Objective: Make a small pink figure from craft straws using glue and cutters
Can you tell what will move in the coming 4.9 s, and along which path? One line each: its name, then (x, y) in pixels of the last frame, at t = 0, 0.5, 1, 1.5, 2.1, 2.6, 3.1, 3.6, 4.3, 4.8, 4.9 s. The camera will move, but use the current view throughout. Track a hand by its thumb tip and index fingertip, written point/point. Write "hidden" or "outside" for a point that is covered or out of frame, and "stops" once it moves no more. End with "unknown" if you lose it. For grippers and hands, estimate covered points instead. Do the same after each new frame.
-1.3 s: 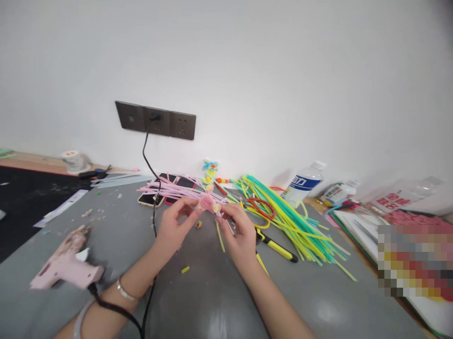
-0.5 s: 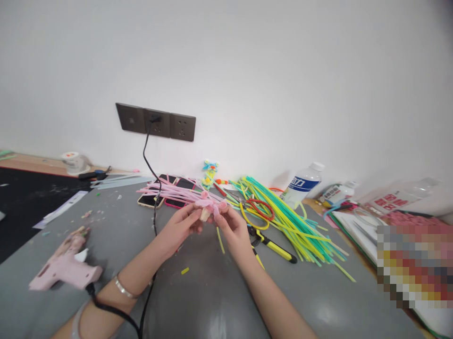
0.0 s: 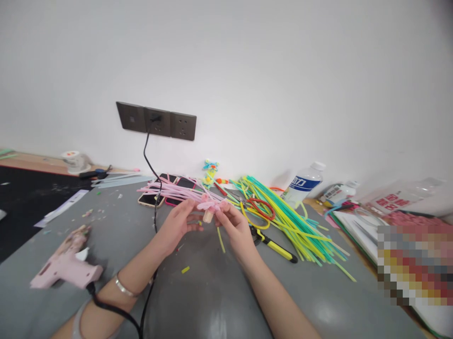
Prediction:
left hand: (200, 202)/(205, 204) (206, 209)/(204, 212) (206, 211)/(200, 217) (208, 214)/(202, 215) (208, 214)/(204, 216) (208, 215)/(205, 217) (208, 216)/(204, 218) (208, 216)/(204, 218) (208, 212)/(200, 219) (209, 214)/(198, 213) (208, 212)/(196, 212)

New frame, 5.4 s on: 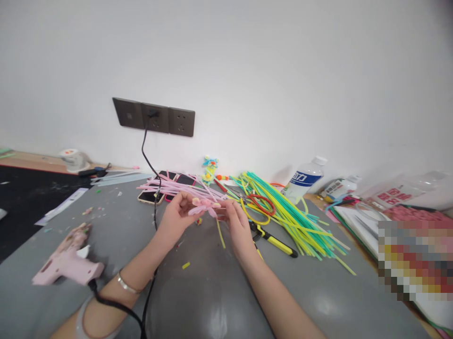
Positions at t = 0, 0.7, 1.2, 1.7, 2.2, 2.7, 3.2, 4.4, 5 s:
small pink pipe-cleaner figure: (205, 206) (209, 204) (210, 208) (209, 209) (208, 210) (212, 230) (209, 239) (204, 233) (204, 234)
black and yellow cutters: (260, 234) (260, 234) (260, 234) (260, 234) (260, 234) (258, 236) (261, 239) (243, 251) (240, 250)
left hand: (207, 210)/(194, 205) (207, 207)/(193, 209) (205, 207)/(200, 207) (207, 209)/(203, 207) (204, 208)/(202, 207) (213, 227)/(204, 230) (211, 234)/(204, 235) (206, 231)/(197, 232) (206, 231)/(197, 232)
right hand: (227, 201)/(218, 207) (229, 201)/(227, 201) (220, 209)/(218, 207) (215, 211)/(212, 211) (226, 207)/(226, 206) (250, 245)/(258, 241) (259, 252)/(260, 257) (250, 276)/(248, 277) (247, 275)/(246, 276)

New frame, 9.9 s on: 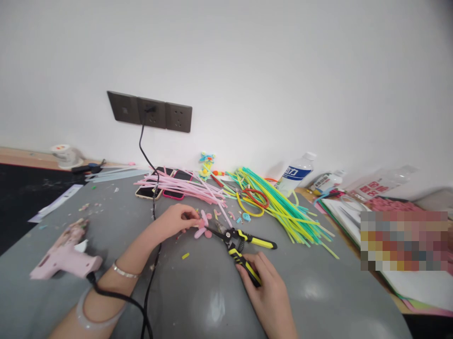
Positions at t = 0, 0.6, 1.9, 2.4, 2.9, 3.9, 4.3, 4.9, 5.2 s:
small pink pipe-cleaner figure: (203, 225) (203, 225) (202, 225) (202, 225) (202, 226) (203, 226) (203, 226) (207, 223) (207, 203)
black and yellow cutters: (236, 241) (236, 241) (237, 241) (236, 241) (236, 241) (240, 241) (239, 240) (256, 232) (254, 230)
left hand: (207, 222)/(200, 225) (206, 223)/(200, 226) (202, 222)/(201, 226) (202, 222)/(202, 225) (201, 221)/(201, 226) (201, 223)/(200, 227) (200, 223)/(200, 226) (205, 222)/(201, 220) (207, 209)/(200, 200)
right hand: (240, 264)/(240, 261) (241, 264)/(240, 261) (243, 267)/(240, 263) (241, 265)/(239, 262) (240, 265)/(239, 262) (242, 263)/(241, 263) (241, 263)/(240, 263) (255, 248)/(257, 250) (253, 245)/(260, 245)

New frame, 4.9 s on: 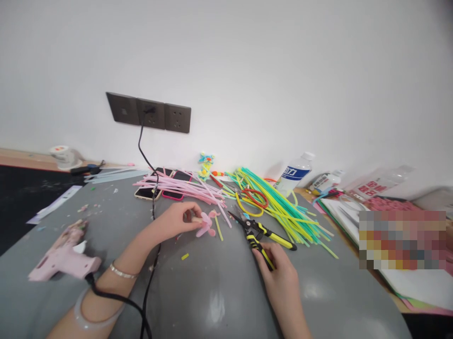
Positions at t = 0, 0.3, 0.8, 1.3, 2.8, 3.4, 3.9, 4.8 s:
small pink pipe-cleaner figure: (207, 223) (206, 203) (195, 193) (193, 193) (186, 204) (188, 210) (187, 211) (182, 210)
left hand: (204, 223)/(201, 220) (206, 209)/(200, 200) (202, 199)/(197, 199) (193, 195)/(195, 187) (185, 206)/(184, 208) (189, 207)/(185, 209) (186, 208)/(179, 211) (180, 193)/(179, 195)
right hand: (254, 249)/(257, 251) (253, 245)/(260, 245) (257, 246)/(262, 242) (258, 246)/(261, 245) (257, 247)/(259, 246) (258, 247)/(260, 246) (259, 247)/(261, 243) (207, 182)/(206, 187)

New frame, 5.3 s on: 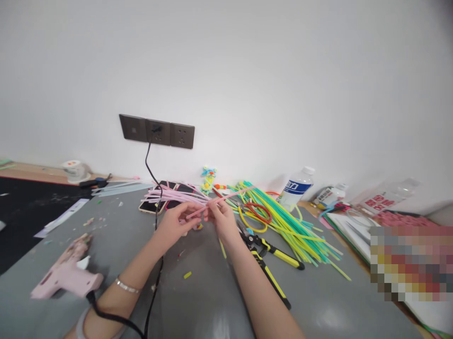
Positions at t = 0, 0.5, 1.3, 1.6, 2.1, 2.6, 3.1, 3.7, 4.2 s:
single pink pipe cleaner: (217, 201) (229, 204) (205, 250) (206, 252) (215, 205) (227, 215) (222, 221) (222, 225) (220, 228)
left hand: (200, 219)/(202, 211) (192, 206)/(190, 204) (196, 209)/(196, 206) (197, 209)/(195, 210) (191, 203)/(185, 207) (215, 232)/(214, 244) (218, 246)/(211, 250) (218, 252)/(212, 255) (218, 255)/(214, 263)
right hand: (208, 200)/(209, 206) (247, 193)/(241, 202) (199, 219)/(209, 237) (198, 222)/(208, 241) (224, 206)/(217, 209) (235, 196)/(235, 222) (226, 201)/(228, 228) (228, 201)/(230, 228) (225, 203)/(226, 230)

